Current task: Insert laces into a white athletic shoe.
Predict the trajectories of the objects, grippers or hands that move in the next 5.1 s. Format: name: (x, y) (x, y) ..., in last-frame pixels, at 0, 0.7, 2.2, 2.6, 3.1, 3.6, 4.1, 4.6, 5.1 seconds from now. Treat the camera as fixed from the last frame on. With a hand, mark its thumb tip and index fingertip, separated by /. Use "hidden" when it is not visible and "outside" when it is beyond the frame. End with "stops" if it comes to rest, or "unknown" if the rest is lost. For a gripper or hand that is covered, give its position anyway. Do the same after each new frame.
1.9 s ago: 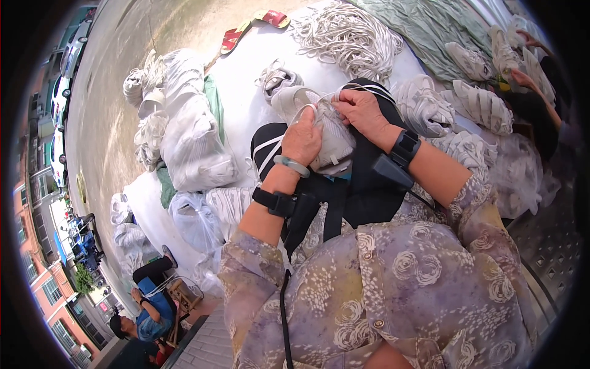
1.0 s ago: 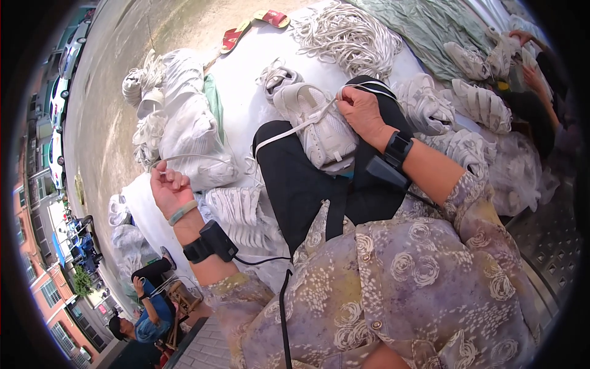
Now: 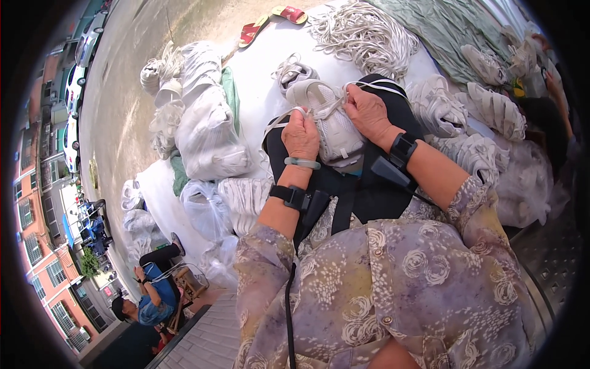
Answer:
white shoelace: (326, 111) (328, 111) (331, 114) (343, 109) (330, 112) (329, 109) (324, 113) (327, 116) (330, 118)
left hand: (309, 117)/(306, 112) (330, 132)/(310, 117) (315, 128)/(315, 116) (318, 131)/(315, 122) (311, 120)/(303, 110) (309, 114)/(311, 114) (310, 119)/(311, 118) (314, 128)/(309, 121) (314, 125)/(313, 119)
right hand: (347, 103)/(348, 98) (349, 111)/(351, 110) (411, 128)/(414, 128) (522, 156)/(525, 157) (370, 139)/(362, 125) (368, 125)/(354, 113) (364, 123)/(357, 118) (382, 118)/(381, 115) (368, 126)/(369, 107)

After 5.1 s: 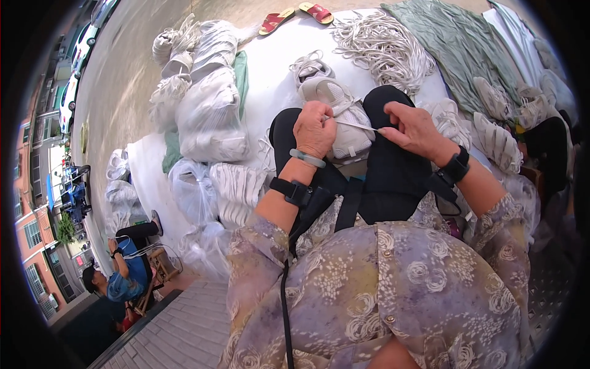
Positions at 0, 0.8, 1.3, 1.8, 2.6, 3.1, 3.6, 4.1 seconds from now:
white shoelace: (347, 118) (341, 108) (349, 106) (343, 107) (331, 122) (343, 113) stops
left hand: (329, 121)/(329, 116) (341, 109)/(333, 109) (346, 114)/(342, 114) (336, 130)/(332, 129) (272, 153)/(267, 149) (331, 130)/(326, 114) (330, 127)/(328, 114) (333, 126)/(327, 120)
right hand: (383, 132)/(387, 115) (354, 114)/(356, 107) (360, 117)/(359, 114) (364, 117)/(359, 107) (363, 130)/(357, 116) (364, 104)/(364, 89) (359, 117)/(360, 123) (362, 126)/(358, 121)

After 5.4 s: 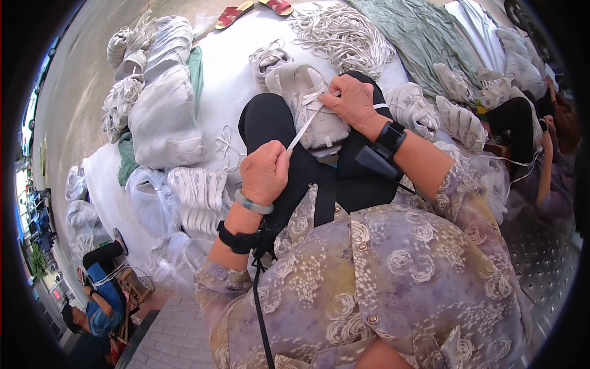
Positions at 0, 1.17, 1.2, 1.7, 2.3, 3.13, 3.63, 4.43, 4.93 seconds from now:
white shoelace: (312, 111) (307, 104) (305, 105) (303, 98) (305, 101) (307, 101) (305, 104) (307, 98) (308, 98)
left hand: (286, 152)/(280, 158) (232, 158)/(226, 165) (229, 160)/(224, 167) (226, 136)/(221, 145) (227, 153)/(221, 162) (145, 231)/(143, 226) (178, 213)/(180, 228) (280, 99)/(285, 110) (272, 99)/(279, 109)
right hand: (322, 98)/(335, 95) (335, 106)/(337, 106) (334, 108)/(336, 108) (332, 97)/(336, 98) (353, 97)/(353, 95) (487, 108)/(487, 101) (456, 122)/(454, 117) (333, 81)/(330, 79) (335, 87)/(335, 85)

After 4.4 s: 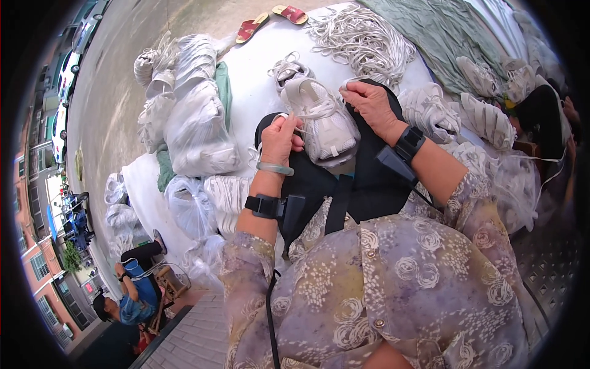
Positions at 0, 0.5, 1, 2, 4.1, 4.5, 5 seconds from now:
white shoelace: (320, 112) (321, 111) (320, 111) (318, 110) (319, 116) (340, 105) (333, 113)
left hand: (294, 115)/(300, 124) (286, 116)/(294, 124) (298, 123)/(299, 123) (302, 119)/(304, 121) (310, 128)/(310, 118) (320, 133)/(313, 128) (315, 114)/(315, 106)
right hand: (343, 92)/(340, 90) (346, 98)/(347, 95) (343, 102)/(343, 97) (341, 105)/(345, 88) (387, 112)/(387, 109) (482, 127)/(485, 126) (366, 129)/(360, 115)

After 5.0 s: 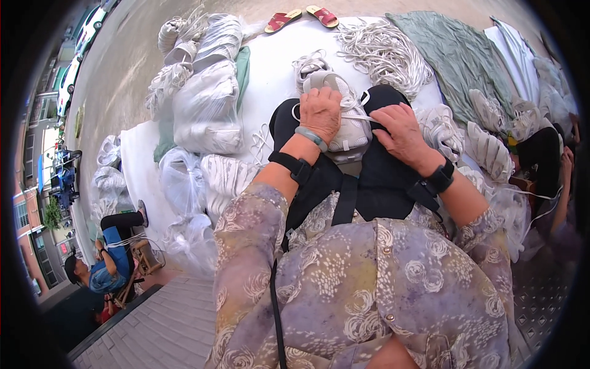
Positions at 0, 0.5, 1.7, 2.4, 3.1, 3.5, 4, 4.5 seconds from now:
white shoelace: (352, 110) (336, 109) (342, 113) (335, 110) (351, 105) (353, 110) (357, 111) (343, 121)
left hand: (333, 108)/(335, 100) (294, 101)/(296, 98) (323, 127)/(317, 114) (328, 131)/(319, 121) (348, 114)/(347, 109) (349, 118)/(346, 113) (348, 112)/(345, 108) (206, 215)/(202, 215)
right hand: (380, 131)/(377, 116) (412, 128)/(411, 130) (426, 144)/(428, 135) (355, 127)/(360, 133) (356, 126)/(362, 109) (358, 117)/(361, 114) (360, 118)/(361, 116) (376, 126)/(372, 119)

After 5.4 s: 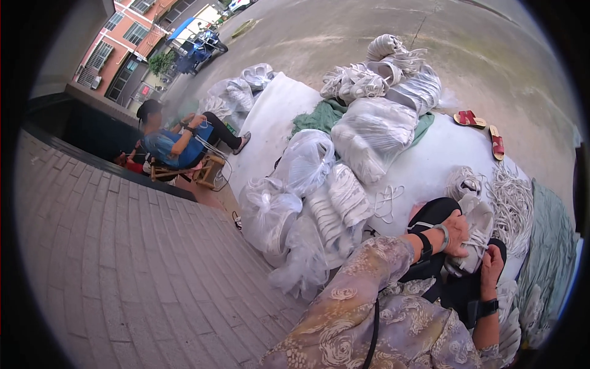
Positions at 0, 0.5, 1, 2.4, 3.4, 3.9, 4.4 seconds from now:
left hand: (463, 255)/(457, 239) (466, 257)/(463, 240) (466, 255)/(462, 239) (468, 255)/(464, 239) (468, 255)/(463, 240) (468, 247)/(462, 237) (454, 244)/(450, 241)
right hand: (487, 254)/(487, 247) (488, 253)/(489, 248) (487, 251)/(489, 248) (492, 248)/(491, 246) (489, 248)/(489, 248) (486, 247)/(487, 251) (468, 250)/(475, 242)

